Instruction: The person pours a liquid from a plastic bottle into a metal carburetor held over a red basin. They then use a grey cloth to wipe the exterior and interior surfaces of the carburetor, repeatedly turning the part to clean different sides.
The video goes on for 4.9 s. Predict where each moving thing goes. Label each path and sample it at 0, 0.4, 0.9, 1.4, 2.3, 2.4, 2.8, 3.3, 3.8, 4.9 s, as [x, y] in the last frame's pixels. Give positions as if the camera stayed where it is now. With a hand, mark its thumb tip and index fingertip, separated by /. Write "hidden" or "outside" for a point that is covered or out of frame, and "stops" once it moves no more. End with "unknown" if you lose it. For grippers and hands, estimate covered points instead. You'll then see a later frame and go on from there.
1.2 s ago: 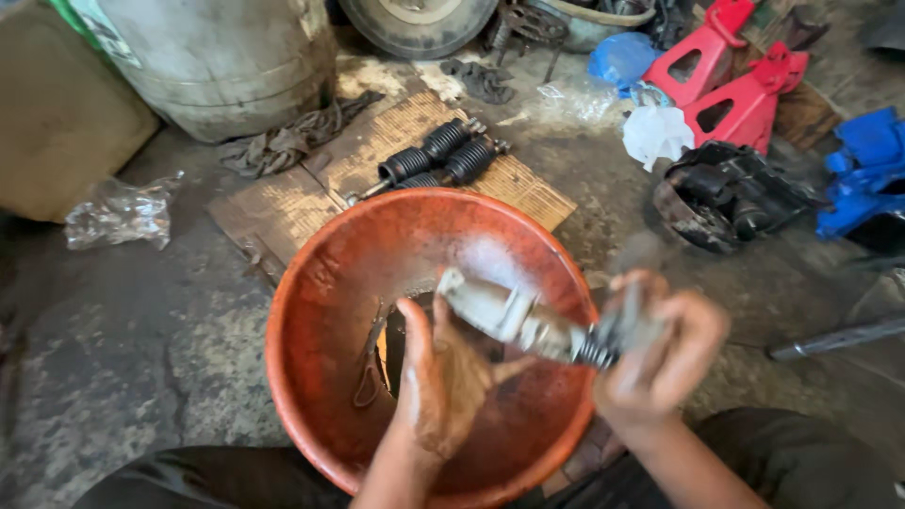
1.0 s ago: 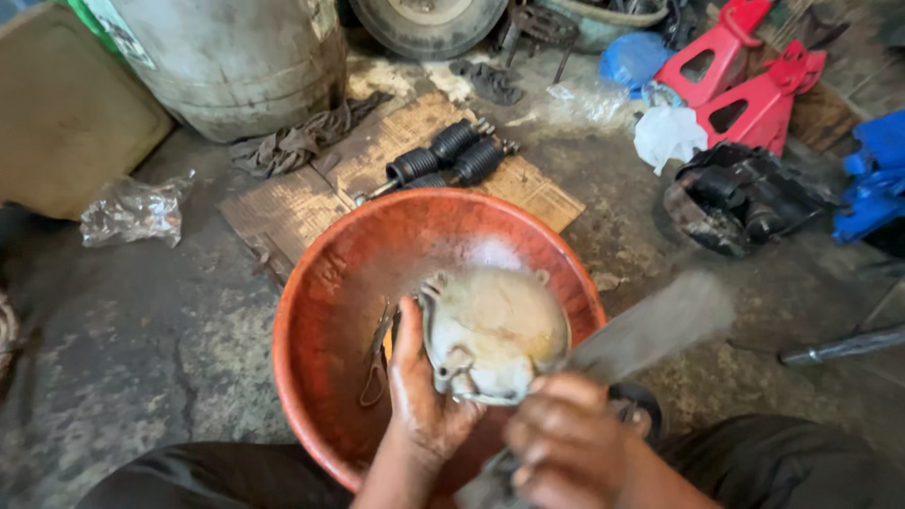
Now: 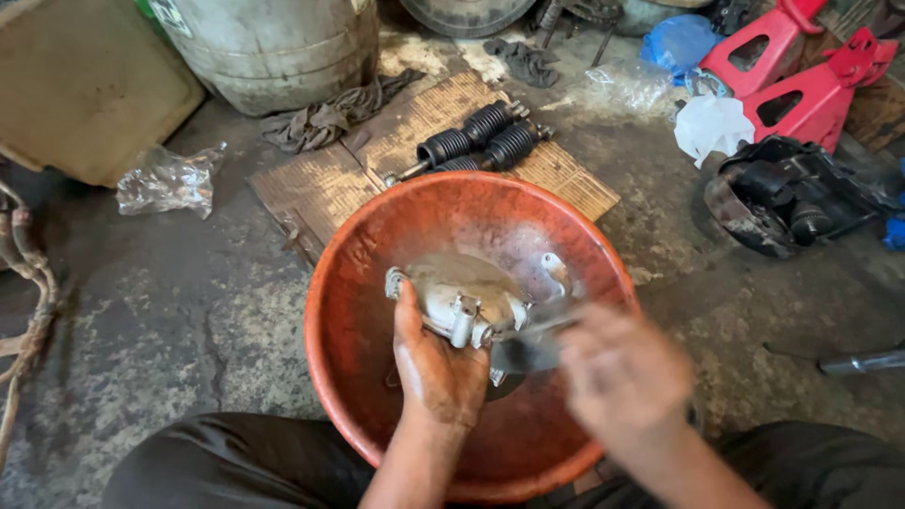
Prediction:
round metal carburetor part with spring lever: [460, 297] [437, 296] [434, 291] [427, 286] [422, 282] [422, 280] [444, 289] [428, 283] [426, 283] [398, 271]
grey cloth: [534, 339] [501, 353] [486, 373] [480, 366] [483, 373] [492, 381] [493, 393] [481, 393] [479, 391] hidden
left hand: [399, 283]/[443, 261] [375, 295]/[424, 268] [366, 286]/[414, 256] [356, 287]/[412, 252] [352, 284]/[403, 248] [349, 282]/[400, 246] [379, 289]/[432, 255] [357, 288]/[408, 252] [358, 290]/[405, 254] [317, 279]/[359, 243]
right hand: [573, 330]/[577, 328] [504, 385]/[505, 375] [517, 364]/[528, 368] [501, 379]/[513, 370] [511, 371]/[515, 354] [531, 356]/[542, 337] [507, 369]/[502, 337] [488, 379]/[476, 343] [486, 374]/[474, 338] outside

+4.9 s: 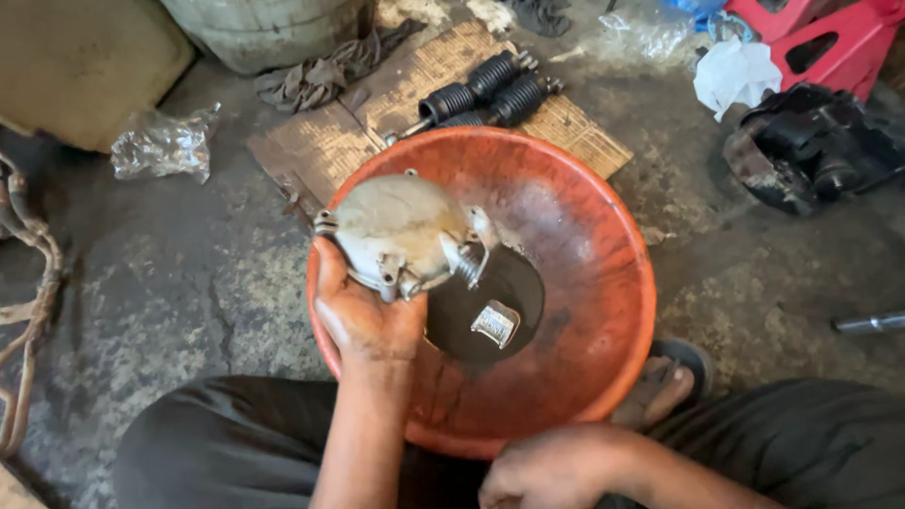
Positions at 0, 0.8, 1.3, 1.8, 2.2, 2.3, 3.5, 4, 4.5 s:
round metal carburetor part with spring lever: [400, 230] [400, 227] [436, 225] [459, 235] [470, 248] [468, 249] [497, 255] [513, 264] [491, 251]
grey cloth: hidden [530, 370] [576, 233] [526, 202] [484, 237] [485, 230] [507, 186] [539, 154] [523, 205]
left hand: [317, 239]/[359, 201] [322, 228]/[365, 190] [360, 221]/[400, 189] [379, 219]/[431, 192] [408, 233]/[457, 203] [409, 234]/[459, 202] [469, 242]/[471, 201] [438, 242]/[482, 208] [420, 232]/[469, 195]
right hand: outside [566, 339]/[549, 340] [611, 215]/[582, 209] [516, 200]/[520, 180] [505, 266]/[486, 221] [518, 274]/[489, 236] [532, 239]/[523, 205] [544, 183]/[534, 141] [594, 275]/[562, 252]

